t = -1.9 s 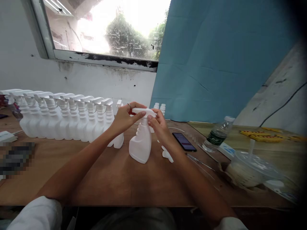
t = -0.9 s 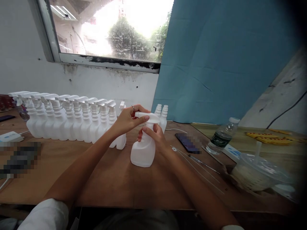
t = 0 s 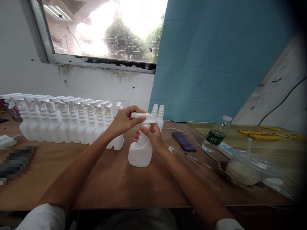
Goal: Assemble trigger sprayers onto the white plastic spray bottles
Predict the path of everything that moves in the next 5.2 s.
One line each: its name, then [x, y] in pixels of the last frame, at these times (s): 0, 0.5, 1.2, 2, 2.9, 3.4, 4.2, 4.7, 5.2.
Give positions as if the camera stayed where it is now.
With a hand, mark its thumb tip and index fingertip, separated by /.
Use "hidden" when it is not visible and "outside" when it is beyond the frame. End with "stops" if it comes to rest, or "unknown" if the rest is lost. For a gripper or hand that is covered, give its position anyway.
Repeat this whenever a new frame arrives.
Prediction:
white plastic spray bottle: [141, 149] [141, 150] [135, 143] [126, 133] stops
white trigger sprayer head: [145, 119] [144, 118] [135, 114] [128, 108] [131, 108] stops
white trigger sprayer head: hidden hidden hidden [141, 146] [146, 150] [142, 159] [141, 164] stops
thin translucent dip tube: [197, 165] [197, 165] [197, 165] [197, 165] [197, 165] [197, 165] [197, 165] [197, 165] [187, 157]
small white gasket ring: hidden hidden hidden hidden [159, 142] [160, 140] [144, 159] hidden hidden
left hand: [146, 118]/[145, 116] [126, 132]/[125, 126] [130, 149]/[132, 150] [137, 157]/[141, 145] [146, 155]/[150, 148] [144, 164]/[142, 151] [143, 171]/[143, 164] [143, 171]/[141, 166] [142, 170]/[143, 161]
right hand: [140, 127]/[142, 122] [139, 133]/[136, 130] [134, 139]/[138, 127] [132, 126]/[127, 122] [165, 143]/[160, 141] [160, 141]/[161, 143] [148, 168]/[143, 164] [147, 166]/[142, 167] [192, 165]/[190, 164]

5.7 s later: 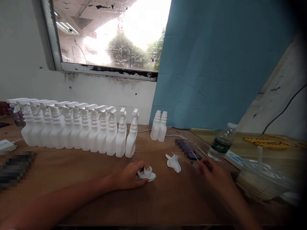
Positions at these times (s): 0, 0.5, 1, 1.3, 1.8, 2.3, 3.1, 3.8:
white trigger sprayer head: [147, 174] [144, 171] [145, 171] [145, 171] [145, 171] [145, 172] [144, 172] [152, 167]
thin translucent dip tube: [197, 160] [151, 136] [156, 140] [156, 138] [155, 139] [152, 140] [147, 141] [147, 142]
left hand: [146, 181]/[148, 171] [146, 178]/[147, 165] [146, 179]/[147, 165] [146, 179]/[147, 166] [146, 179]/[147, 167] [147, 179]/[143, 170] [146, 180]/[145, 170] [154, 173]/[151, 153]
right hand: [199, 163]/[199, 165] [150, 139]/[148, 139] [158, 136]/[157, 151] [156, 137]/[156, 151] [156, 138]/[157, 153] [152, 139]/[152, 153] [148, 143]/[151, 156] [160, 154]/[160, 142]

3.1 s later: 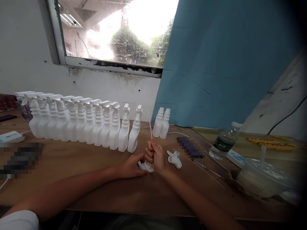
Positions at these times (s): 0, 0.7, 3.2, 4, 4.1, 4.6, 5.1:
white plastic spray bottle: [158, 123] [158, 123] [165, 151] [162, 154] stops
white trigger sprayer head: [145, 167] [154, 162] [221, 141] [168, 120] stops
thin translucent dip tube: [151, 136] [150, 138] [195, 139] hidden hidden hidden hidden
left hand: [147, 173]/[146, 165] [156, 167]/[154, 149] [154, 162]/[161, 147] [158, 155]/[160, 140] [159, 134]/[158, 121] [170, 118]/[169, 116] [169, 117]/[168, 117]
right hand: [151, 139]/[153, 151] [163, 150]/[163, 138] [208, 148]/[209, 140] [167, 131]/[168, 130] [168, 131]/[169, 129] [168, 128]/[164, 126] [166, 130]/[163, 128]

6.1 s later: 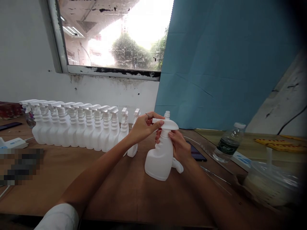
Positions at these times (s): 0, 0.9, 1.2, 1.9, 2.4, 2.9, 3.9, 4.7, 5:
white plastic spray bottle: [159, 161] [159, 161] [159, 161] [152, 149] [143, 143] stops
white trigger sprayer head: [166, 125] [166, 125] [166, 125] [157, 120] [147, 116] [145, 115] stops
white trigger sprayer head: [177, 165] [177, 165] [177, 165] [177, 165] [177, 165] [177, 165] [156, 171] stops
small white gasket ring: hidden hidden hidden hidden hidden hidden [178, 157] [177, 157] [158, 166]
left hand: [165, 122]/[164, 121] [166, 123]/[163, 121] [165, 122]/[163, 122] [168, 193]/[163, 189] [162, 166]/[165, 153] [159, 161]/[158, 147] [155, 177]/[155, 167] [156, 176]/[157, 167] [156, 177]/[157, 166]
right hand: [168, 132]/[163, 130] [161, 132]/[160, 130] [160, 135]/[159, 133] [153, 124]/[153, 125] [145, 121]/[146, 121] [166, 141]/[167, 143] [182, 159]/[174, 156] [177, 157]/[177, 159] [163, 169]/[159, 171]

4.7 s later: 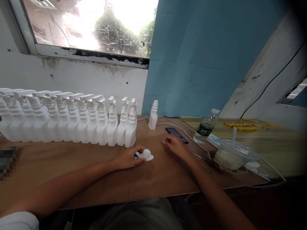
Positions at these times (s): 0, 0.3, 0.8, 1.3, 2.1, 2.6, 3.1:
thin translucent dip tube: [184, 153] [184, 153] [184, 153] [181, 150] [167, 137] [152, 127] [150, 125]
small white gasket ring: [164, 142] [147, 151] hidden hidden hidden hidden hidden
right hand: [164, 142]/[164, 144] [151, 153]/[147, 155] [150, 157]/[147, 157] [174, 147]/[170, 146] [163, 122]/[154, 133] [155, 125]/[156, 140] [150, 128]/[152, 143]

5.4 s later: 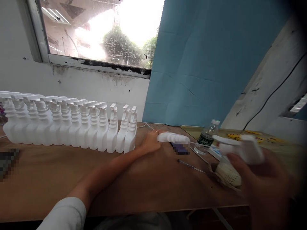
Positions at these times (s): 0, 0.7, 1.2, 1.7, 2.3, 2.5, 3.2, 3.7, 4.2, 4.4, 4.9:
white plastic spray bottle: [170, 137] [148, 156] [146, 158] [145, 158] [144, 159] [143, 158] [144, 163] [143, 149] [138, 142] [138, 141] [138, 138]
white trigger sprayer head: [242, 149] [154, 120] [155, 122] [154, 123] [154, 123] [153, 122] [156, 124] [147, 117] [144, 114] [142, 113] [140, 112]
left hand: [159, 142]/[167, 133] [145, 158]/[153, 145] [154, 120]/[156, 118] [153, 121]/[155, 119] [152, 121]/[154, 119] [151, 122]/[154, 120] [154, 124]/[158, 127] [163, 187]/[161, 186] [153, 166]/[151, 162] [156, 163]/[153, 159] [155, 162]/[152, 160]
right hand: [224, 152]/[236, 146] [153, 127]/[151, 125] [155, 131]/[152, 127] [150, 131]/[150, 126] [149, 131]/[148, 132] [150, 131]/[149, 130] [145, 136]/[147, 135] [142, 128]/[140, 124] [140, 126]/[143, 124] [140, 127]/[141, 123] [134, 152]/[140, 126]

